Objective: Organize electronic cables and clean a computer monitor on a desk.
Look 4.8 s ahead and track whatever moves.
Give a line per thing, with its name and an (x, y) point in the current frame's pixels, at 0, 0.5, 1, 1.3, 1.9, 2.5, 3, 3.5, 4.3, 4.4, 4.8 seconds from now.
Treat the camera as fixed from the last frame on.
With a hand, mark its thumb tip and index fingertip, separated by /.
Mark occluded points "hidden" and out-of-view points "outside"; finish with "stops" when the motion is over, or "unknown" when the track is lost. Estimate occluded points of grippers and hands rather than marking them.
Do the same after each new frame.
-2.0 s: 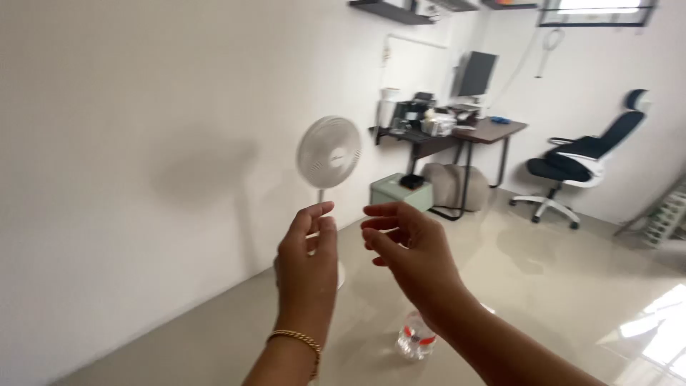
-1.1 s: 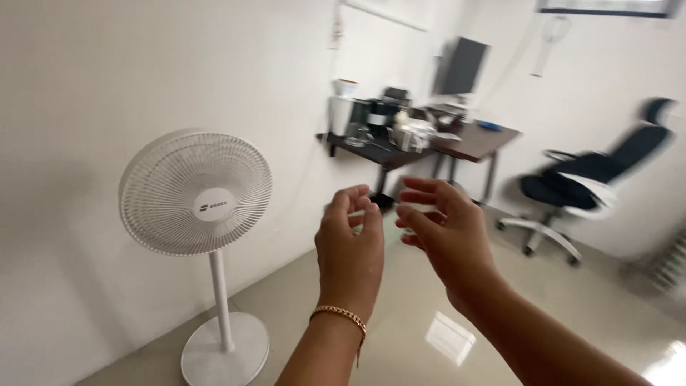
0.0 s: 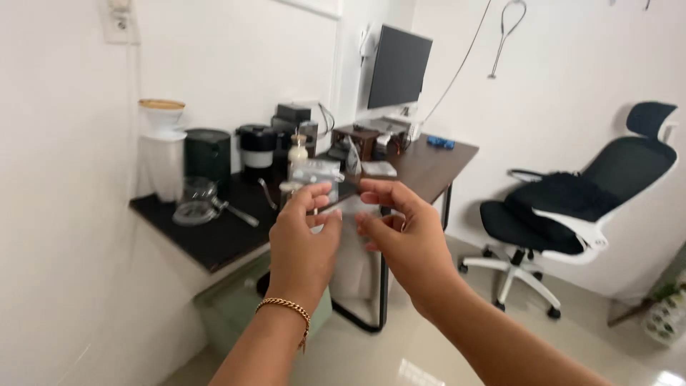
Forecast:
left hand: (338, 212)/(328, 187) (398, 141)/(390, 126) (406, 141)/(400, 129) (416, 137)/(409, 127) (427, 129)/(421, 124) (425, 132)/(420, 129) (417, 138)/(410, 137) (413, 143)/(410, 145) (424, 147)/(423, 149) (424, 145)/(421, 146) (430, 136)/(429, 136)
right hand: (359, 218)/(360, 186) (415, 143)/(414, 125) (420, 128)/(418, 117) (431, 124)/(428, 117) (436, 128)/(431, 123) (432, 127)/(430, 124) (423, 131)/(420, 130) (422, 142)/(418, 140) (429, 157)/(422, 153) (434, 146)/(428, 145) (443, 150)/(440, 144)

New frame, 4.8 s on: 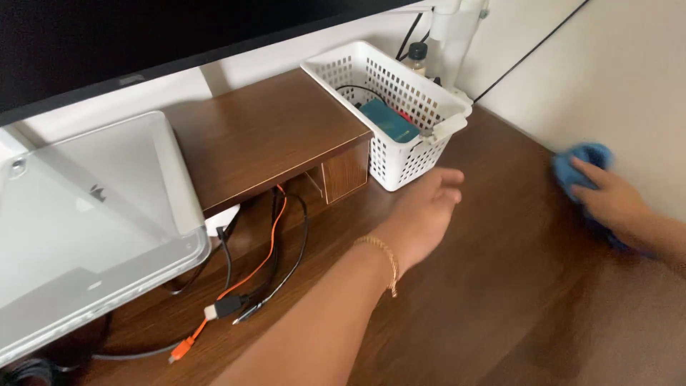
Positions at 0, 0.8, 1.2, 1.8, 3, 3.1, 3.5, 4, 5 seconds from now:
blue microfiber cloth: (587, 182) (452, 308) (567, 257) (249, 379) outside outside outside stops
coiled black charging cable: (30, 374) (30, 374) (30, 374) (30, 374) outside outside outside outside outside
bunch of orange and black cables: (249, 277) (249, 277) (239, 294) (273, 270) (263, 274) stops
left hand: (454, 199)/(464, 186) (428, 196)/(434, 171) (325, 281)/(323, 254) (202, 359)/(208, 309) outside outside outside outside outside/(196, 376)
right hand: (574, 190)/(573, 159) (424, 336)/(383, 295) (551, 273)/(547, 232) (313, 381)/(281, 342) outside outside outside (258, 322)/(241, 336) (255, 207)/(254, 213)

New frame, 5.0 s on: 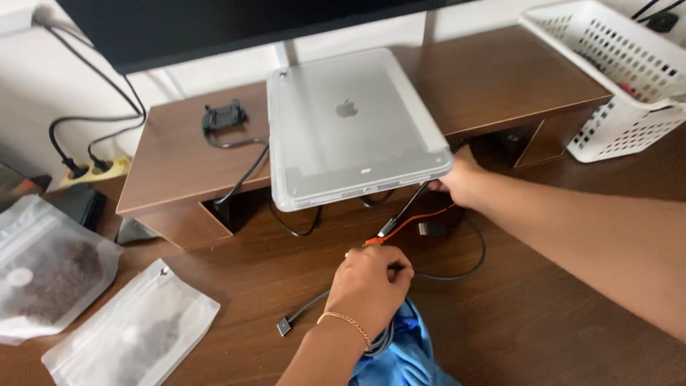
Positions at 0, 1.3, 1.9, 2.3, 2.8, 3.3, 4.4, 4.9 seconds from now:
coiled black charging cable: (382, 337) (361, 318) (374, 331) (447, 278) (556, 270) (550, 292) (579, 298) (585, 290)
white power adapter: hidden (608, 221) outside outside (641, 273) (621, 300) hidden (659, 350)
silver iPad in clear case: (352, 127) (330, 137) (317, 151) stops
left hand: (408, 276)/(407, 271) (313, 182)/(343, 192) (632, 315)/(560, 314) (466, 222)/(445, 242) (513, 203)/(555, 226) (557, 272)/(560, 248) (563, 253)/(558, 254) (614, 271)/(589, 257)
right hand: (422, 156)/(417, 162) (630, 219)/(608, 231) outside outside (654, 266)/(639, 282) (639, 296)/(622, 304) (589, 299)/(616, 278) (651, 268)/(633, 268)

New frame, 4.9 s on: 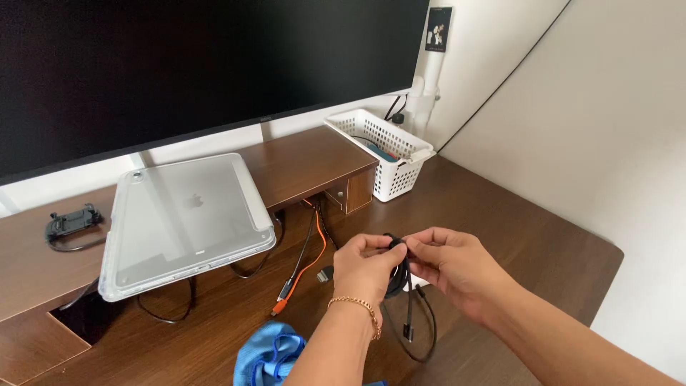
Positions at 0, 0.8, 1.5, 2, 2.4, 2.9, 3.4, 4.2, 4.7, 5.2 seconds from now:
coiled black charging cable: (397, 268) (394, 271) (385, 283) (376, 290) (370, 289) (364, 272) (366, 258) (385, 272) (373, 277) (377, 261)
left hand: (402, 248)/(391, 246) (400, 259)/(383, 247) (386, 253)/(381, 255) (378, 255)/(369, 265) (374, 261)/(369, 264) (370, 269)/(359, 259) (371, 249)/(368, 236) (372, 246)/(377, 238) (361, 230)/(363, 247) (358, 233)/(336, 234)
right hand: (415, 240)/(409, 243) (397, 243)/(408, 248) (402, 263)/(406, 254) (393, 255)/(390, 252) (393, 261)/(397, 258) (384, 254)/(379, 256) (387, 246)/(380, 234) (394, 233)/(398, 242) (379, 256)/(379, 256) (377, 235)/(376, 256)

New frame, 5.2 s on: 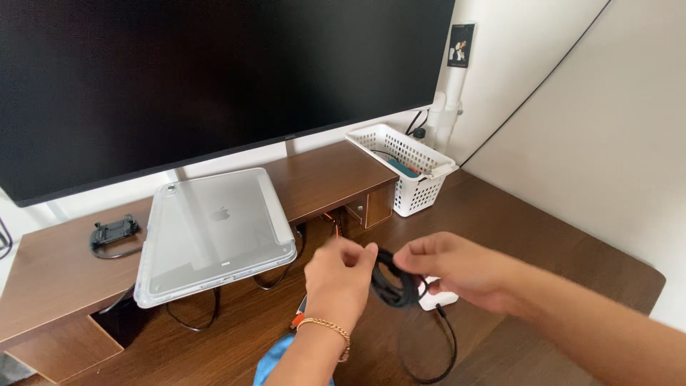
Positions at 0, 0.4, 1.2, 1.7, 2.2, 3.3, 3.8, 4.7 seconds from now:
coiled black charging cable: (394, 279) (383, 292) (377, 256) (348, 194) (338, 220) (346, 227) (339, 229) (342, 248)
left hand: (376, 250)/(354, 250) (374, 268)/(365, 288) (366, 244)/(369, 243) (335, 179)/(339, 179) (327, 191)/(328, 197) (342, 218)/(340, 220) (326, 223)/(331, 220) (324, 233)/(331, 244)
right hand: (395, 254)/(393, 274) (385, 288)/(386, 297) (381, 263)/(381, 269) (348, 196)/(352, 205) (350, 244)/(352, 240) (375, 224)/(367, 221) (378, 233)/(375, 261) (393, 236)/(393, 217)

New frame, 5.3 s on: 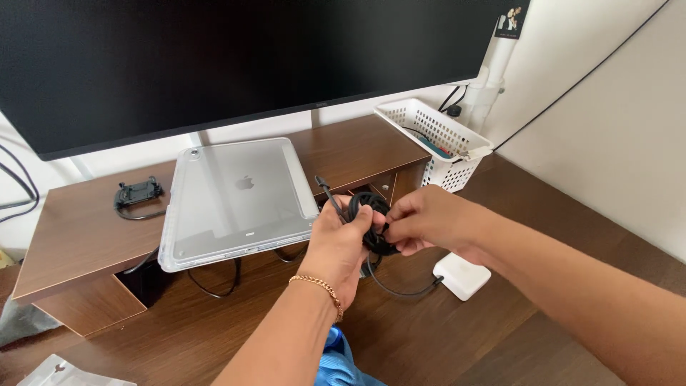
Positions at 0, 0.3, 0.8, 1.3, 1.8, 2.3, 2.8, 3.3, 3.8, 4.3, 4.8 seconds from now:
coiled black charging cable: (371, 223) (359, 206) (402, 237) (397, 227) (403, 221) (355, 222) (358, 241) (367, 235) (377, 219) (404, 221) (420, 246)
left hand: (365, 205)/(360, 209) (344, 195)/(337, 197) (375, 218)/(381, 216) (392, 203)/(391, 207) (394, 198)/(390, 199) (325, 194)/(334, 202) (337, 212)/(340, 221) (358, 186)/(363, 188) (374, 187)/(323, 169) (410, 139)/(340, 168) (437, 190)/(447, 209)
right hand: (386, 237)/(386, 239) (411, 227)/(414, 225) (438, 254)/(433, 253) (415, 253)/(411, 245) (423, 215)/(408, 227) (506, 197)/(521, 201) (546, 163)/(537, 178) (468, 290)/(451, 281) (536, 205)/(501, 201) (463, 174)/(454, 173) (425, 123)/(419, 121)

